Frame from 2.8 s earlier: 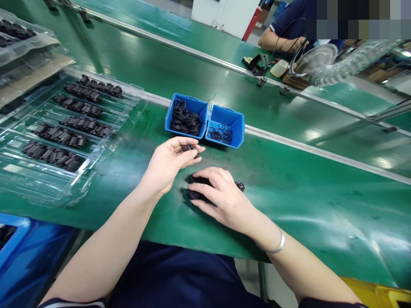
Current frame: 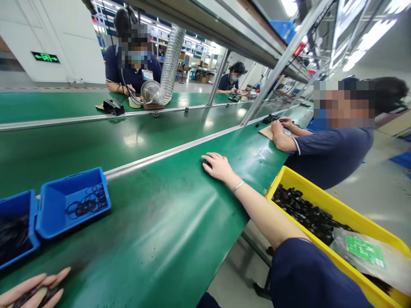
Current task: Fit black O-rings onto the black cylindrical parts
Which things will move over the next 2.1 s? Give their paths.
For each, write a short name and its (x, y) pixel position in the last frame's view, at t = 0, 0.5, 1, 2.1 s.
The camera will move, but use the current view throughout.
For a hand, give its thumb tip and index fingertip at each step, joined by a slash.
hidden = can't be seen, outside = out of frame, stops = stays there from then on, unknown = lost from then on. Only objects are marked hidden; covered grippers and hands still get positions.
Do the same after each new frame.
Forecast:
batch of black cylindrical parts: (213, 163) (248, 141) (248, 141) hidden
right hand: (206, 163)/(203, 157) (188, 172)/(188, 162) (89, 290)/(119, 265) (67, 293)/(97, 276)

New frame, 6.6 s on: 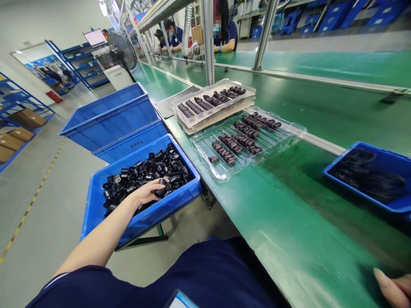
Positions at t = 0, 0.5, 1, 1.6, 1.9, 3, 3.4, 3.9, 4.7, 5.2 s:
handful of black cylindrical parts: (161, 186) (156, 180) (192, 174) outside outside outside outside outside outside outside
left hand: (165, 187)/(168, 181) (155, 175)/(158, 170) (190, 166)/(195, 158) outside outside outside outside outside outside outside

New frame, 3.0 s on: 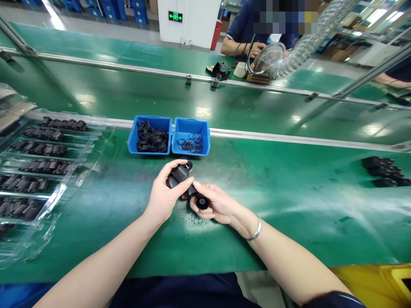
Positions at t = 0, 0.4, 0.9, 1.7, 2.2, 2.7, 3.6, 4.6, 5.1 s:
handful of black cylindrical parts: (181, 178) (168, 168) (167, 168) (169, 169) (171, 169) (184, 183) (156, 178) (147, 176) (154, 183)
black cylindrical part: (202, 202) (194, 183) (195, 177) (203, 183) (202, 182) hidden hidden hidden (173, 182)
left hand: (193, 178)/(185, 163) (181, 168)/(171, 155) (180, 168)/(171, 155) (180, 169)/(172, 156) (179, 167)/(173, 156) (192, 183)/(191, 170) (151, 153)/(173, 166) (149, 160)/(155, 148) (161, 170)/(170, 157)
right hand: (194, 181)/(191, 199) (193, 187)/(192, 186) (196, 183)/(194, 175) (214, 176)/(211, 172) (199, 192)/(198, 173) (201, 185)/(193, 166) (189, 187)/(185, 177) (176, 170)/(175, 158) (170, 182)/(165, 158)

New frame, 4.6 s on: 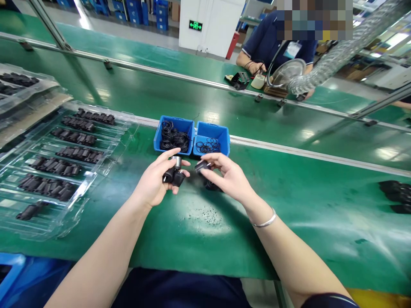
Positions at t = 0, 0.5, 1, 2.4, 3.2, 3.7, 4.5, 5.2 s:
handful of black cylindrical parts: (173, 174) (181, 181) (179, 179) (189, 187) hidden hidden hidden hidden
black cylindrical part: hidden hidden hidden hidden (255, 202) (238, 203) (242, 198) (229, 199)
black cylindrical part: hidden hidden hidden hidden (224, 184) (224, 184) (222, 183) (212, 187)
black cylindrical part: hidden hidden hidden hidden (215, 186) (215, 186) (212, 185) (201, 187)
black cylindrical part: hidden hidden hidden hidden hidden (206, 186) (202, 186) (193, 185)
black cylindrical part: hidden hidden hidden hidden (218, 216) (217, 212) (231, 199) (217, 199)
left hand: (179, 159)/(181, 149) (190, 169)/(196, 159) (186, 162)/(188, 151) (206, 193)/(207, 157) (224, 225)/(225, 180) (213, 216)/(219, 205) (216, 200)/(223, 176) (204, 195)/(209, 180)
right hand: (201, 172)/(200, 160) (198, 182)/(196, 159) (201, 163)/(208, 148) (199, 193)/(191, 176) (262, 200)/(252, 187) (232, 209)/(240, 188) (228, 213)/(233, 177) (213, 213)/(215, 178)

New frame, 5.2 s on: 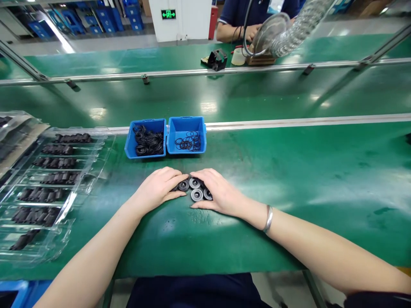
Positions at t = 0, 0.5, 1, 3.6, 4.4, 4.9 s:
black cylindrical part: hidden hidden hidden hidden outside (115, 201)
black cylindrical part: hidden hidden hidden hidden outside (129, 212)
left hand: (185, 194)/(189, 176) (179, 196)/(176, 170) (182, 191)/(178, 171) (12, 291)/(8, 291) outside (135, 214)/(125, 186)

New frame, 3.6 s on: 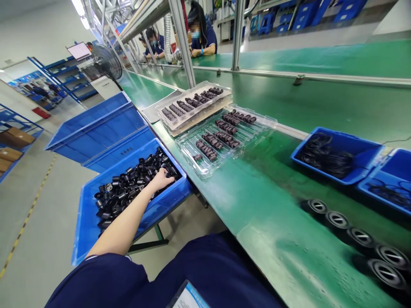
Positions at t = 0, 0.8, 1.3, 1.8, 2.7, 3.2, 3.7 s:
black cylindrical part: hidden (189, 173) (293, 194) (341, 249) (356, 256) stops
black cylindrical part: hidden (183, 184) (319, 218) (327, 223) (341, 233) (333, 243) (349, 248)
black cylindrical part: hidden hidden hidden hidden (300, 227) (307, 222) (315, 218)
left hand: (173, 175)/(170, 173) (191, 168)/(195, 161) (315, 223)/(308, 189) (354, 270)/(357, 252) (333, 243)/(325, 215) (329, 251)/(325, 227) (321, 212)/(320, 204)

